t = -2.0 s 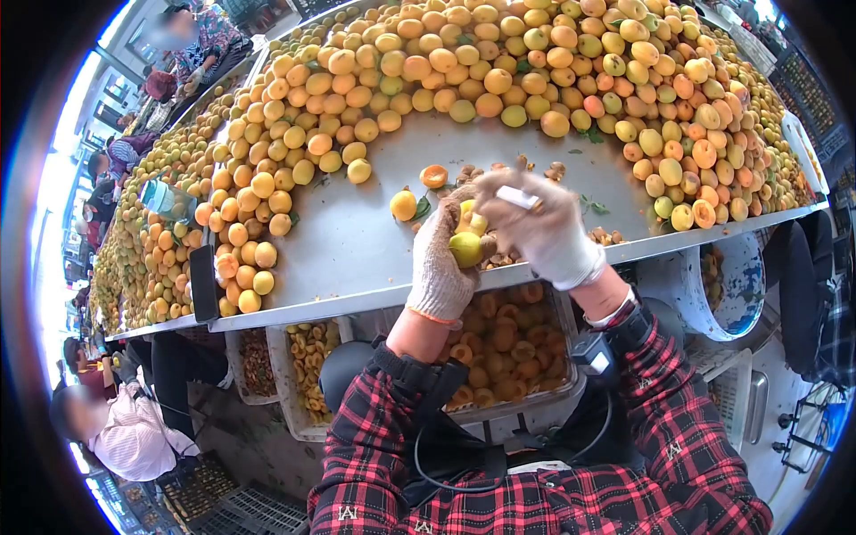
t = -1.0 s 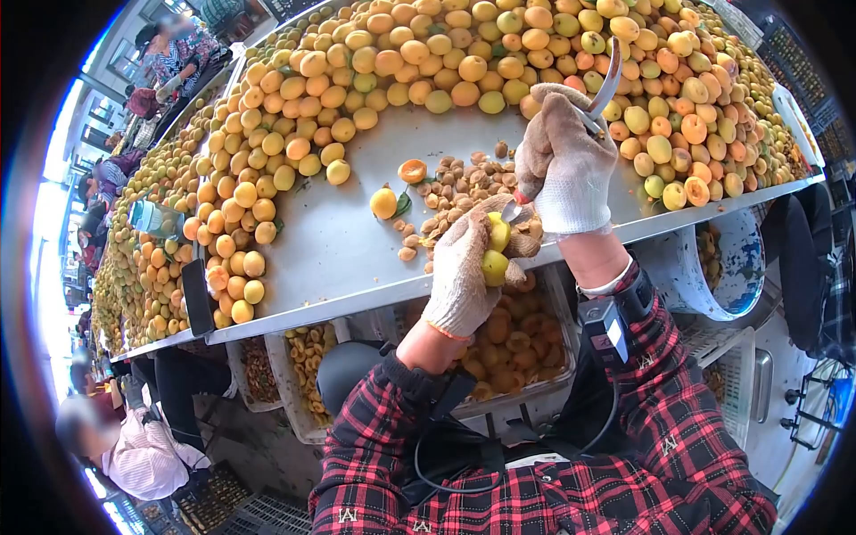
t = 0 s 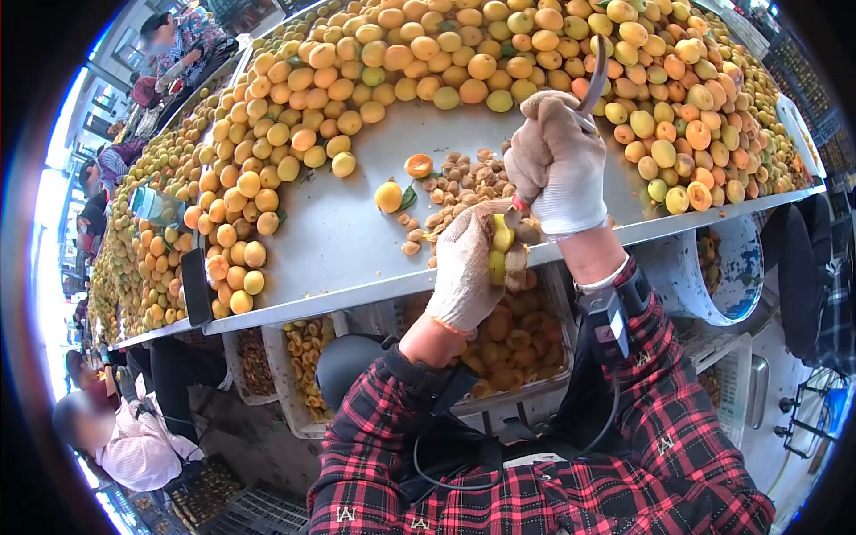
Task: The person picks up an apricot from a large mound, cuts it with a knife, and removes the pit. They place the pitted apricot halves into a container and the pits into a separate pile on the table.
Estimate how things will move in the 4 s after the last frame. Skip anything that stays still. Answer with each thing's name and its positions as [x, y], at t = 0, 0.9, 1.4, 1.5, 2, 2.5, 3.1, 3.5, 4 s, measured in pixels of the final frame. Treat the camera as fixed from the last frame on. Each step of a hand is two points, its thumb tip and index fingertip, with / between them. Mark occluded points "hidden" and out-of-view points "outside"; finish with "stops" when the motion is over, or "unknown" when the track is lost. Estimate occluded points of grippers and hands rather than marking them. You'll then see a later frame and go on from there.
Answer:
curved pitting knife: [572, 126] [562, 128] [566, 132] [566, 129] [576, 126] [593, 122] [572, 134] [557, 135] [548, 134]
yellow-green apricot: [500, 245] [489, 244] [509, 233] [506, 233] [502, 233] [496, 226] [496, 232] [499, 229] [490, 232]
left hand: [487, 212]/[513, 211] [467, 207]/[501, 205] [496, 209]/[507, 200] [507, 225]/[511, 210] [485, 207]/[496, 210] [477, 207]/[494, 203] [483, 206]/[496, 202] [483, 211]/[488, 204] [463, 203]/[483, 206]
right hand: [544, 104]/[530, 112] [556, 94]/[524, 111] [551, 91]/[530, 103] [560, 87]/[538, 103] [538, 101]/[529, 101] [565, 90]/[552, 94] [543, 101]/[533, 110] [507, 122]/[504, 118] [522, 110]/[504, 129]

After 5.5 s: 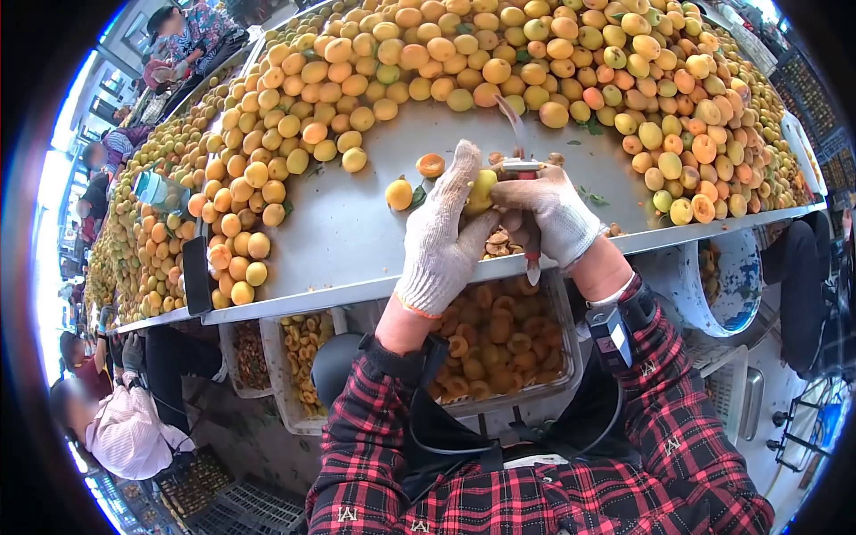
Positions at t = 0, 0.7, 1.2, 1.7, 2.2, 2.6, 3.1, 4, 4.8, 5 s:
curved pitting knife: [523, 174] [507, 179] [519, 180] [492, 191] [561, 172] [763, 240] [743, 222] [572, 164] [502, 192] [487, 206]
yellow-green apricot: [480, 191] [478, 204] [477, 206] [458, 200] [453, 240] [455, 246] [244, 349] hidden hidden hidden
yellow apricot: [399, 194] [399, 194] [399, 194] [399, 194] [399, 194] [399, 194] [399, 194] [402, 188] [438, 177] [445, 178]
left hand: [484, 210]/[474, 154] [488, 227]/[480, 184] [473, 215]/[480, 178] [458, 199]/[455, 173] [445, 193]/[459, 181] [456, 194]/[474, 184] [223, 314]/[232, 300] [408, 194]/[393, 176] [410, 174]/[442, 156] [421, 178]/[451, 166]
right hand: [496, 183]/[490, 187] [493, 202]/[484, 183] [489, 200]/[485, 184] [476, 202]/[480, 187] [524, 196]/[523, 173] [744, 249]/[744, 230] [748, 196]/[734, 184] [570, 145]/[549, 130] [504, 204]/[492, 209] [487, 219]/[477, 220]

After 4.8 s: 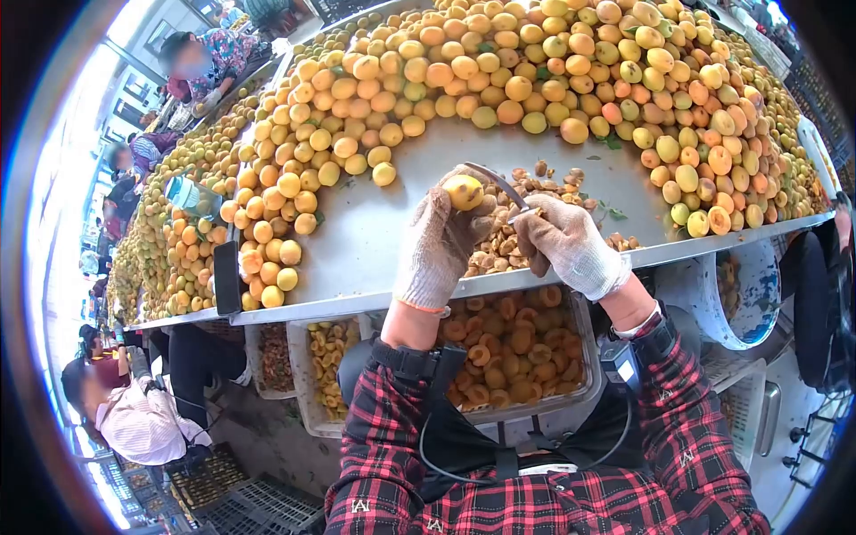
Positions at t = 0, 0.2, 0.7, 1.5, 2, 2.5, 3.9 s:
curved pitting knife: [522, 207] [507, 220] [512, 215] [508, 220] [507, 229] [508, 226] [537, 198]
yellow apricot: [463, 193] [469, 193] [464, 193] [483, 209] [482, 212] [480, 209] [509, 224]
left hand: [437, 190]/[467, 173] [447, 193]/[475, 182] [446, 193]/[465, 175] [483, 212]/[495, 198] [494, 228]/[499, 201] [483, 213]/[486, 186] [514, 244]/[504, 181]
right hand: [524, 218]/[513, 223] [507, 232]/[499, 233] [508, 231]/[506, 228] [498, 238]/[498, 219] [493, 249]/[495, 234] [491, 247]/[495, 230] [512, 202]/[516, 209]

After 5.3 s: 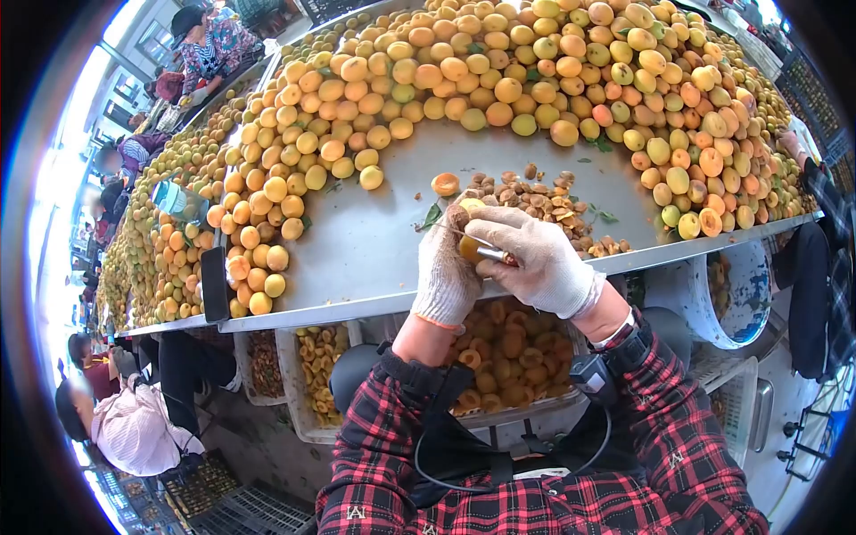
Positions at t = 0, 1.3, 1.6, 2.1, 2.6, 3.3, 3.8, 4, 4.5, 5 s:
curved pitting knife: [490, 251] [599, 162] [608, 163] [515, 216] [537, 181] [533, 206] [549, 201] [551, 198] [563, 186] [527, 203]
yellow apricot: [472, 233] [533, 280] [528, 273] [501, 267] [491, 230] [317, 286] hidden hidden hidden hidden
orange-yellow apricot: [445, 185] [445, 185] [445, 185] [445, 185] [445, 185] [445, 185] [445, 185] [445, 185] [441, 182] [465, 199]
left hand: [451, 208]/[476, 197] [546, 290]/[545, 261] [524, 241]/[538, 241] [510, 233]/[520, 214] [512, 247]/[484, 199] [333, 294]/[314, 261] [264, 355]/[248, 343] [306, 265]/[306, 252] [443, 197]/[432, 172] [454, 205]/[472, 182]
right hand: [485, 264]/[469, 231] [583, 144]/[555, 140] [603, 138]/[576, 131] [505, 233]/[502, 208] [521, 190]/[529, 169] [509, 212]/[511, 213] [529, 195]/[527, 200] [536, 184]/[526, 186] [555, 176]/[538, 162] [527, 218]/[517, 222]

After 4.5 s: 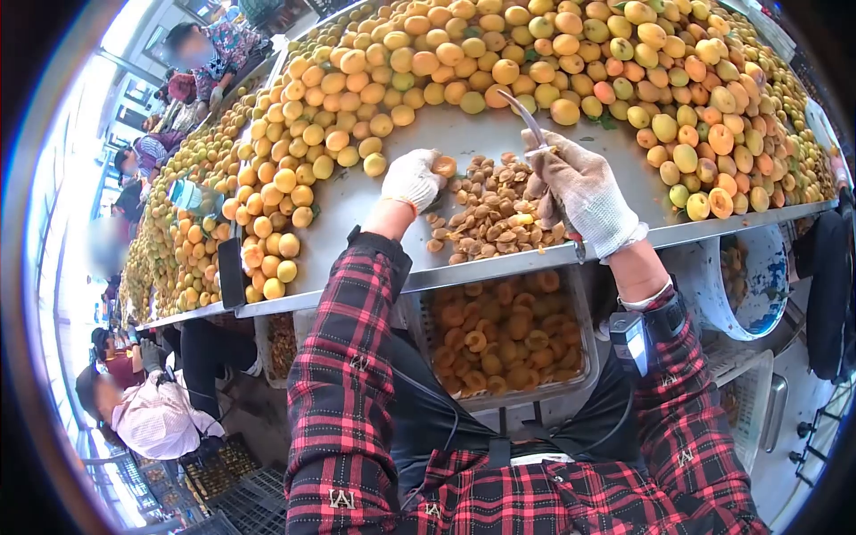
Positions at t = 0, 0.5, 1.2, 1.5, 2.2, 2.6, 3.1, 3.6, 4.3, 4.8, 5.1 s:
curved pitting knife: [550, 163] [509, 182] [489, 215] [483, 218] [494, 204] [475, 213] [487, 218] [485, 211] [476, 211] [474, 212] [517, 184]
orange-yellow apricot: [441, 166] [447, 180] [450, 213] [449, 214] [464, 187] [446, 199] [462, 200] [470, 198] [453, 200] [452, 197] [461, 204]
left hand: [444, 180]/[432, 156] [434, 187]/[456, 163] [404, 195]/[457, 191] [412, 195]/[452, 184] [430, 185]/[466, 179] [445, 203]/[458, 194] [474, 213]/[475, 194] [444, 198]/[468, 190] [467, 208]/[460, 184] [457, 207]/[455, 173] [472, 222]/[454, 168]
right hand: [539, 153]/[525, 140] [508, 196]/[500, 201] [491, 236]/[479, 221] [484, 240]/[475, 229] [481, 223]/[480, 208] [469, 237]/[473, 215] [472, 235]/[478, 220] [472, 233]/[476, 216] [467, 234]/[471, 215] [466, 233]/[471, 248] [501, 184]/[498, 195]

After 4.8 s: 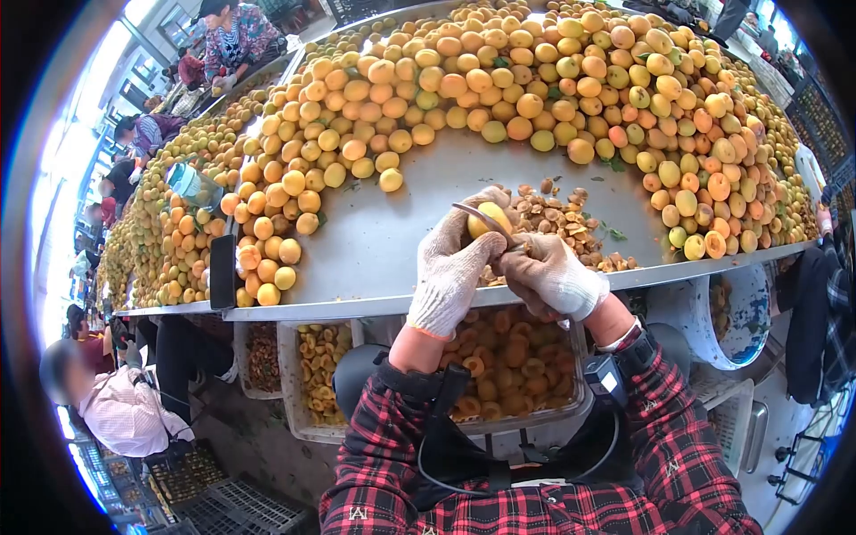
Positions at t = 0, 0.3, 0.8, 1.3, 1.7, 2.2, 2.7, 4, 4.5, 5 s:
curved pitting knife: [510, 239] [554, 217] [544, 224] [530, 220] [521, 222] [509, 244] [605, 213] [535, 224] [534, 242] [520, 242]
orange-yellow apricot: [488, 222] [498, 230] [518, 243] [503, 236] [492, 238] [480, 239] [491, 243] [518, 241] [514, 241] [510, 241]
left hand: [494, 233]/[493, 199] [507, 249]/[496, 195] [531, 260]/[515, 209] [497, 233]/[505, 210] [480, 227]/[495, 211] [448, 209]/[484, 209] [461, 216]/[491, 227] [501, 241]/[511, 213] [502, 233]/[516, 249] [487, 229]/[503, 246]
right hand: [501, 259]/[502, 274] [541, 216]/[534, 225] [528, 222]/[518, 239] [505, 226]/[500, 231] [499, 230]/[497, 225] [492, 251]/[498, 244] [587, 209]/[567, 216] [512, 258]/[510, 229] [515, 264]/[517, 238] [504, 238]/[512, 237]

